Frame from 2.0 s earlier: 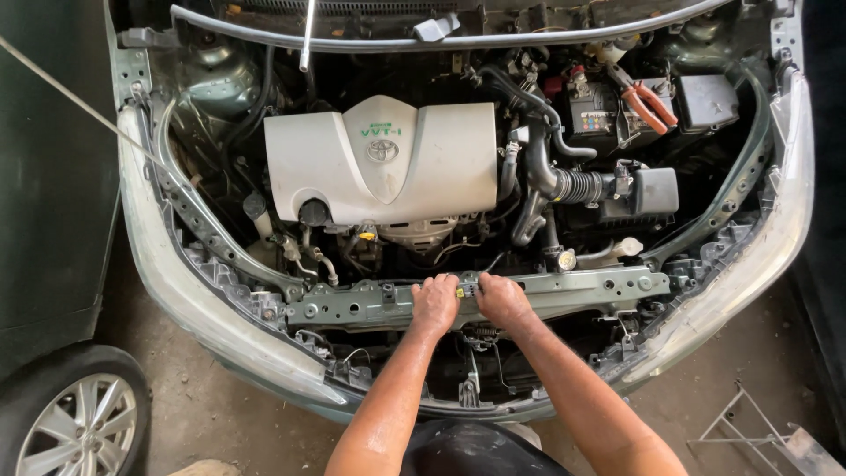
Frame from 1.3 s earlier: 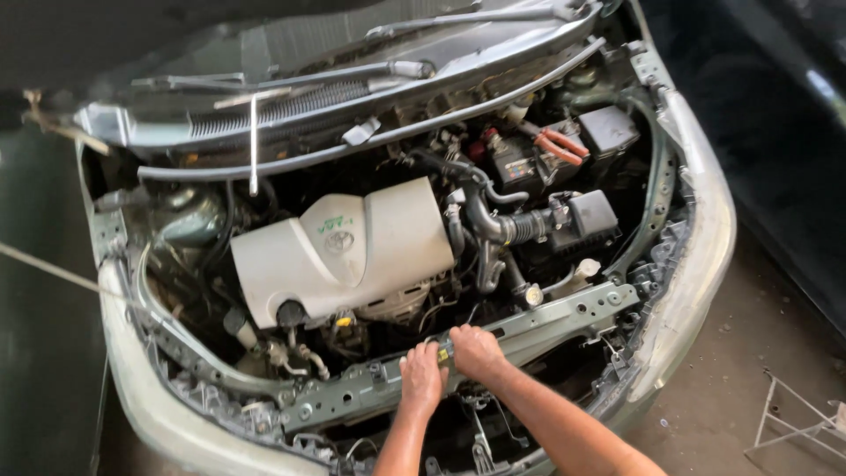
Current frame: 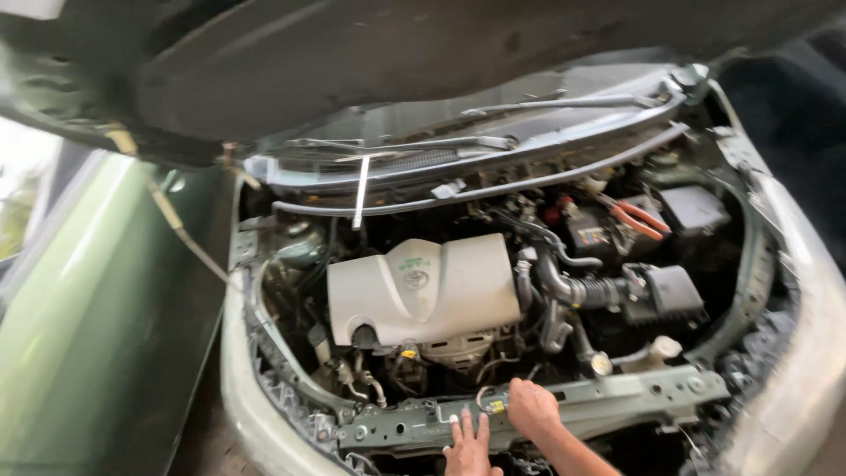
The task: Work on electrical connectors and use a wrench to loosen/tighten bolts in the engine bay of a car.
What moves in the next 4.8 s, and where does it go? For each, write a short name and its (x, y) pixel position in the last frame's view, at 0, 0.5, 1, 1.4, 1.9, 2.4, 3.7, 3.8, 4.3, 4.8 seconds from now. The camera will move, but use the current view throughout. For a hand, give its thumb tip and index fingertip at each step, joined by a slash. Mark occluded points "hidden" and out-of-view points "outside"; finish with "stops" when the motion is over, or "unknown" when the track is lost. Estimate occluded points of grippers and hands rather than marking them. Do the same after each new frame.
right hand: (515, 399)/(517, 395) (512, 392)/(517, 392) (512, 395)/(516, 396) (514, 399)/(516, 401) (514, 402)/(516, 404) (516, 401)/(518, 404) (517, 416)/(514, 408) (515, 411)/(516, 405) (511, 402)/(518, 404) (516, 411)/(521, 415)

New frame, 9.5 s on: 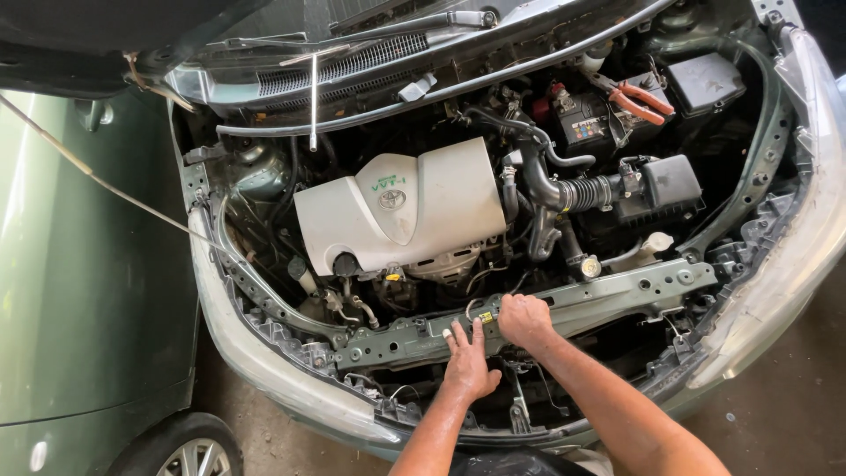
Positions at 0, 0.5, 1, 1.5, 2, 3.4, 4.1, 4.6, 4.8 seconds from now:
metal T-handle socket wrench: (315, 95) (315, 95) (315, 95) (315, 95) (315, 95) (315, 95) (322, 107) (410, 279) (437, 274)
left hand: (499, 375)/(472, 317) (499, 375)/(472, 318) (497, 375)/(470, 317) (494, 377)/(468, 319) (495, 377)/(467, 320) (467, 380)/(429, 336) (433, 362)/(429, 349) (413, 308)/(401, 285) (446, 283)/(450, 279)
right hand: (507, 310)/(512, 311) (507, 308)/(511, 305) (502, 307)/(510, 304) (499, 313)/(509, 309) (503, 318)/(507, 320) (440, 278)/(455, 276) (310, 151)/(309, 156) (444, 330)/(442, 329) (469, 332)/(469, 317)

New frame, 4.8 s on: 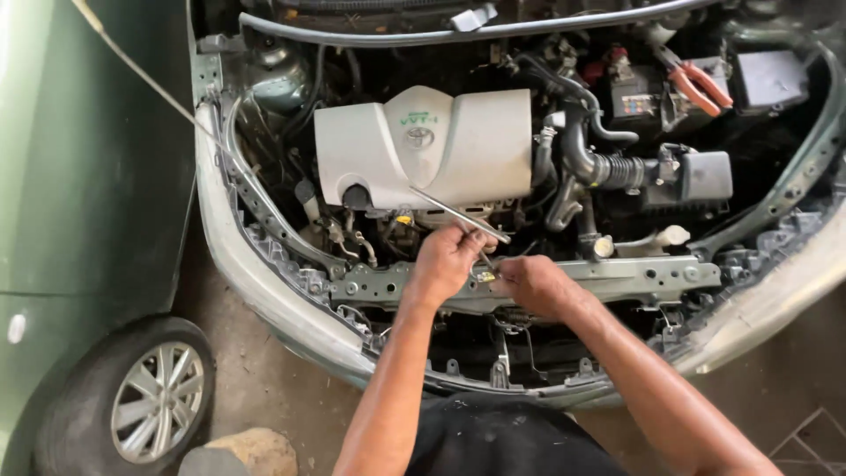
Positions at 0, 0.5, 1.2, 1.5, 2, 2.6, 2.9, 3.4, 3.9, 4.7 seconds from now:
metal T-handle socket wrench: (465, 227) (506, 238) (512, 237) (523, 232) (513, 238) (514, 250) (520, 242) (503, 243) (497, 247) (509, 239)
left hand: (483, 237)/(487, 234) (528, 249)/(530, 247) (523, 250)/(532, 245) (537, 253)/(539, 250) (513, 255)/(519, 253) (523, 264)/(525, 256) (522, 261)/(526, 255) (514, 262)/(519, 256) (491, 289)/(487, 260) (489, 278)/(489, 268)
right hand: (494, 290)/(495, 275) (531, 267)/(537, 242) (523, 258)/(528, 245) (539, 250)/(543, 245) (512, 237)/(515, 219) (505, 258)/(524, 259) (517, 257)/(528, 240) (516, 258)/(527, 247) stops

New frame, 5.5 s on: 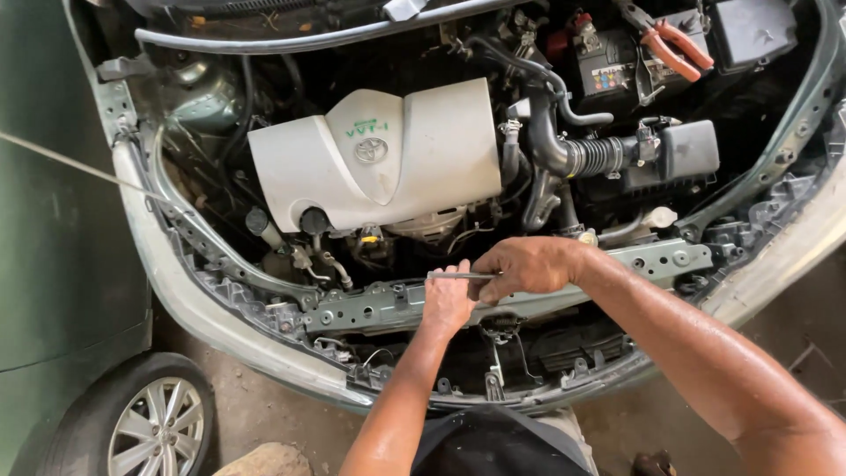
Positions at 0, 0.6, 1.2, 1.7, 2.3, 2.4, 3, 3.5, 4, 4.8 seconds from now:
metal T-handle socket wrench: (478, 276) (476, 289) (481, 287) (474, 289) (474, 282) (475, 275) (468, 114) outside outside (445, 96)
left hand: (479, 297)/(466, 264) (477, 298)/(461, 263) (488, 307)/(460, 269) (486, 312)/(459, 270) (490, 310)/(462, 271) (490, 311)/(463, 271) (442, 332)/(412, 291) (451, 341)/(418, 302) (444, 346)/(412, 307) (435, 334)/(410, 295)
right hand: (480, 301)/(474, 295) (475, 313)/(475, 302) (485, 297)/(503, 287) (467, 294)/(503, 292) (467, 282)/(501, 290) (470, 279)/(503, 285) (515, 96)/(508, 112) outside outside (438, 13)/(452, 20)

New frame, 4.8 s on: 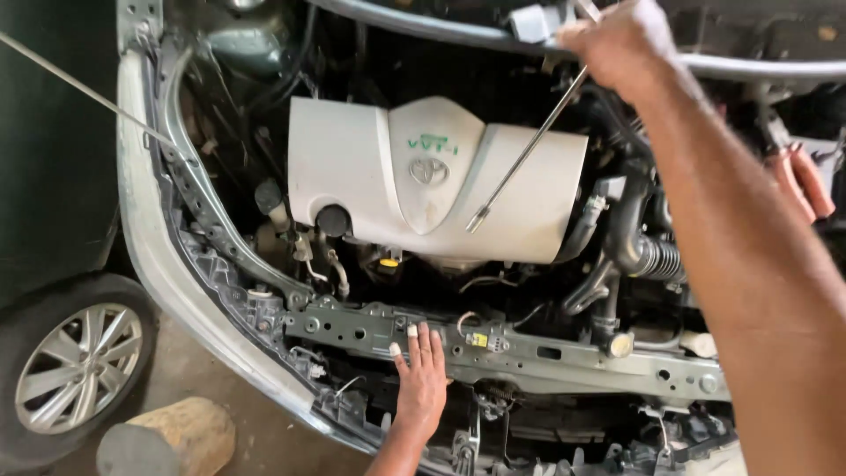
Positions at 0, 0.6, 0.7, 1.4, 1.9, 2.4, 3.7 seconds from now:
metal T-handle socket wrench: (542, 130) (525, 68) (523, 68) (535, 129) (483, 394) (464, 427) (577, 473)
grey plastic connector cover: (539, 22) (530, 13) (531, 14) (528, 84) (500, 386) (483, 445) (549, 361)
left hand: (449, 376)/(433, 329) (455, 374)/(437, 329) (455, 374)/(439, 329) (452, 377)/(438, 329) (471, 409)/(454, 372) (464, 414)/(468, 399) (527, 350)/(534, 317)
right hand: (573, 36)/(584, 48) outside/(590, 8) outside/(593, 11) (574, 81)/(579, 74) (528, 381)/(524, 379) (503, 436)/(498, 433) outside

